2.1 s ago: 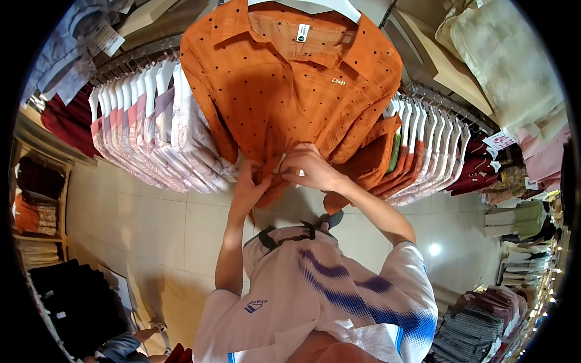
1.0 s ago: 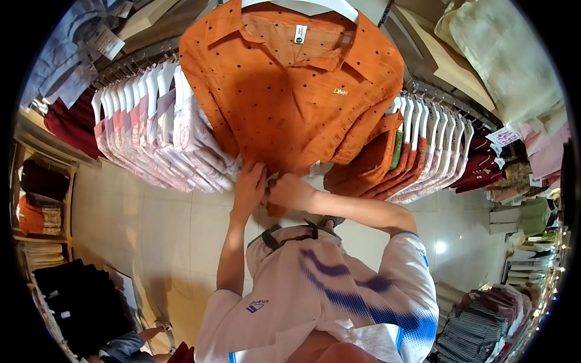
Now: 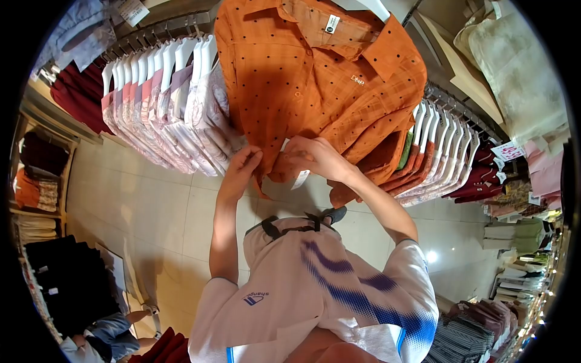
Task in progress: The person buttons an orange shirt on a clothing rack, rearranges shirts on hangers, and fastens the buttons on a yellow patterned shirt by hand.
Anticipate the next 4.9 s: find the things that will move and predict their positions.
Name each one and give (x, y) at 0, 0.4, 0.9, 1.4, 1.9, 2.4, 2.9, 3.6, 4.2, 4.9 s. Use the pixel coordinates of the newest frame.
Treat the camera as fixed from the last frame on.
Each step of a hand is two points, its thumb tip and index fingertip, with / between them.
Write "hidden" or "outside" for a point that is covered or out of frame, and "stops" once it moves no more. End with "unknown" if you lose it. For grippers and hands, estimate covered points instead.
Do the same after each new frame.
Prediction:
left hand: (259, 153)/(263, 157) (267, 156)/(268, 155) (266, 175)/(265, 175) (270, 179)/(267, 177) (279, 166)/(278, 170) (277, 161)/(281, 161) (283, 162)/(283, 160) (288, 174)/(290, 169) (286, 169)/(285, 165) (288, 166)/(287, 163)
right hand: (292, 158)/(289, 149) (295, 163)/(292, 157) (298, 161)/(299, 153) (301, 167)/(301, 158) (291, 178)/(292, 170) (290, 173)/(293, 167) (295, 168)/(296, 162) (298, 175)/(297, 164) (299, 168)/(304, 163) (299, 165)/(302, 162)

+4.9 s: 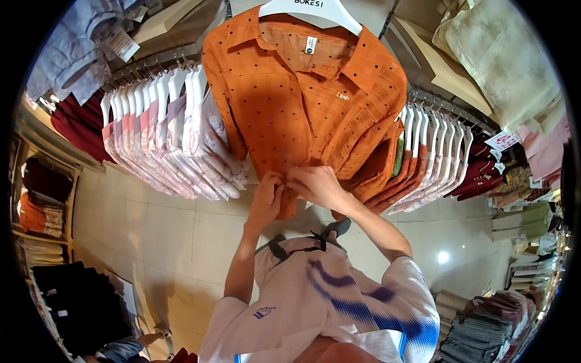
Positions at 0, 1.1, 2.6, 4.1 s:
orange polka-dot shirt on white hanger: (300, 107) (304, 105) (311, 82) (319, 49)
orange polka-dot shirt on white hanger: (374, 172) (374, 172) (374, 172) (380, 138)
left hand: (282, 185)/(281, 183) (286, 188)/(285, 189) (279, 157)/(272, 166) (344, 173)/(340, 174)
right hand: (293, 184)/(295, 181) (300, 197)/(296, 176) (368, 12)/(375, 11) (397, 142)/(406, 134)

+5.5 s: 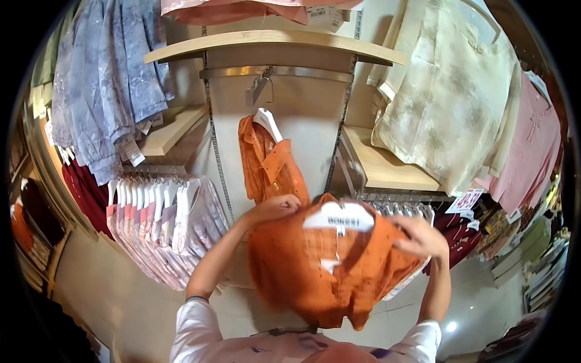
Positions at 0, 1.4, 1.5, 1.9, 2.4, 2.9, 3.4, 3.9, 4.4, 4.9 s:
orange polka-dot shirt on white hanger: (327, 268) (277, 194) (276, 194) (276, 190) (263, 197) (259, 202) (253, 196) (268, 192) (269, 189) (254, 177)
left hand: (292, 212)/(294, 208) (246, 148)/(237, 134) (244, 149)/(236, 136) (237, 164)/(231, 136) (228, 165)/(222, 134) (237, 168)/(241, 164) (231, 166)/(235, 167) (236, 167)/(243, 164) (241, 168)/(243, 165) (239, 164)/(238, 162)
right hand: (393, 242)/(386, 223) (307, 154)/(306, 146) (313, 160)/(316, 150) (312, 163)/(320, 154) (303, 219)/(311, 213) (272, 180)/(271, 174) (272, 165)/(272, 162) (262, 167)/(265, 165) (257, 163)/(259, 164) (252, 159)/(256, 157)

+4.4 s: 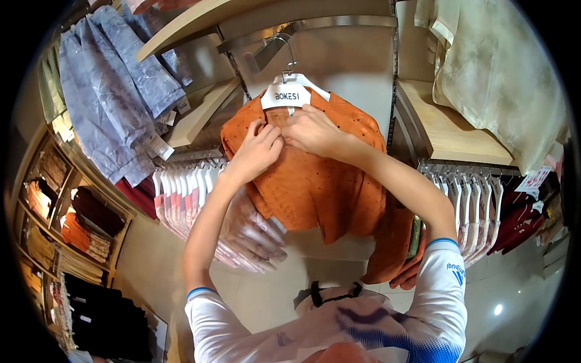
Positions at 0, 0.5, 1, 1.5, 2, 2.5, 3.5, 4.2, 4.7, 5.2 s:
orange polka-dot shirt on white hanger: (304, 172) (301, 164) (298, 164) stops
left hand: (274, 147)/(275, 143) (270, 141)/(269, 140) (269, 133)/(268, 132) (264, 132)/(264, 126) (269, 131)/(270, 121) (270, 128)/(274, 117) (266, 128)/(268, 120) (258, 134)/(264, 127) (257, 138)/(265, 126) (261, 136)/(265, 128)
right hand: (293, 138)/(296, 139) (286, 134)/(291, 131) (278, 134)/(279, 128) (276, 131)/(276, 127) (282, 126)/(281, 123) (283, 126)/(288, 124) (274, 132)/(271, 120) (278, 131)/(279, 126) stops

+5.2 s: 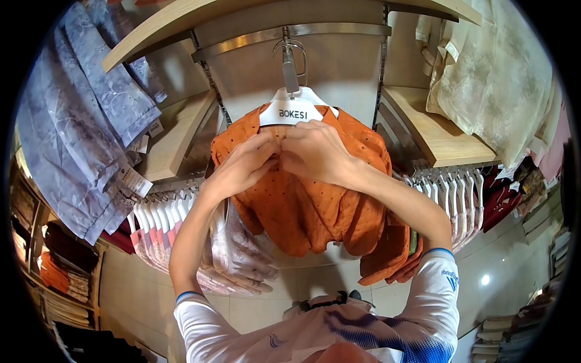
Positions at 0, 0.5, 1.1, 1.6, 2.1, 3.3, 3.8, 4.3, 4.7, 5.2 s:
orange polka-dot shirt on white hanger: (301, 186) (300, 184) (299, 182) (298, 180) (315, 170) (339, 183) (316, 175) (316, 175) (316, 175) hidden
orange shirt with chest logo on white hanger: (389, 251) (389, 251) (389, 251) (389, 251) (389, 251) (388, 221) (396, 252) (400, 315) (371, 268) (324, 207)
left hand: (272, 164)/(277, 154) (274, 166)/(277, 154) (266, 162)/(271, 142) (271, 154)/(273, 135) (276, 164)/(278, 152) (296, 174)/(299, 164) (331, 255)/(332, 248) (371, 286)/(380, 264) (329, 229)/(317, 211) (270, 166)/(246, 162)
right hand: (290, 157)/(293, 150) (286, 158)/(286, 152) (289, 154)/(285, 148) (284, 150)/(282, 146) (297, 212)/(296, 199) (403, 230)/(411, 226) (412, 271)/(422, 264) (427, 329)/(433, 316) (440, 244)/(446, 227) (393, 163)/(396, 147)

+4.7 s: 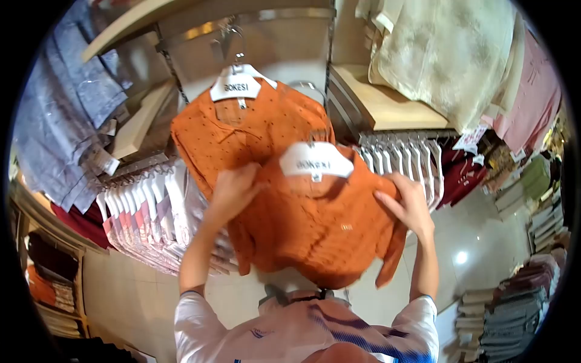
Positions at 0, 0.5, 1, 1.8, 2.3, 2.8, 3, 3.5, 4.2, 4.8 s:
orange shirt with chest logo on white hanger: (313, 222) (263, 165) (263, 169) (291, 173) (291, 173) (291, 173) (291, 173) hidden hidden hidden
left hand: (268, 185)/(256, 169) (214, 130)/(194, 130) (202, 152)/(188, 140) (241, 237)/(227, 242) (397, 257)/(390, 253) (470, 256)/(466, 255) (485, 253)/(482, 250) (498, 248)/(495, 246) (518, 236)/(515, 235) (514, 201)/(511, 201)
right hand: (379, 193)/(384, 178) (319, 117)/(323, 105) (336, 154)/(340, 144) (345, 244)/(353, 229) (421, 288)/(421, 287) (473, 280)/(473, 279) (493, 268)/(494, 267) (505, 258)/(505, 257) (518, 245)/(516, 245) (518, 206)/(517, 205)

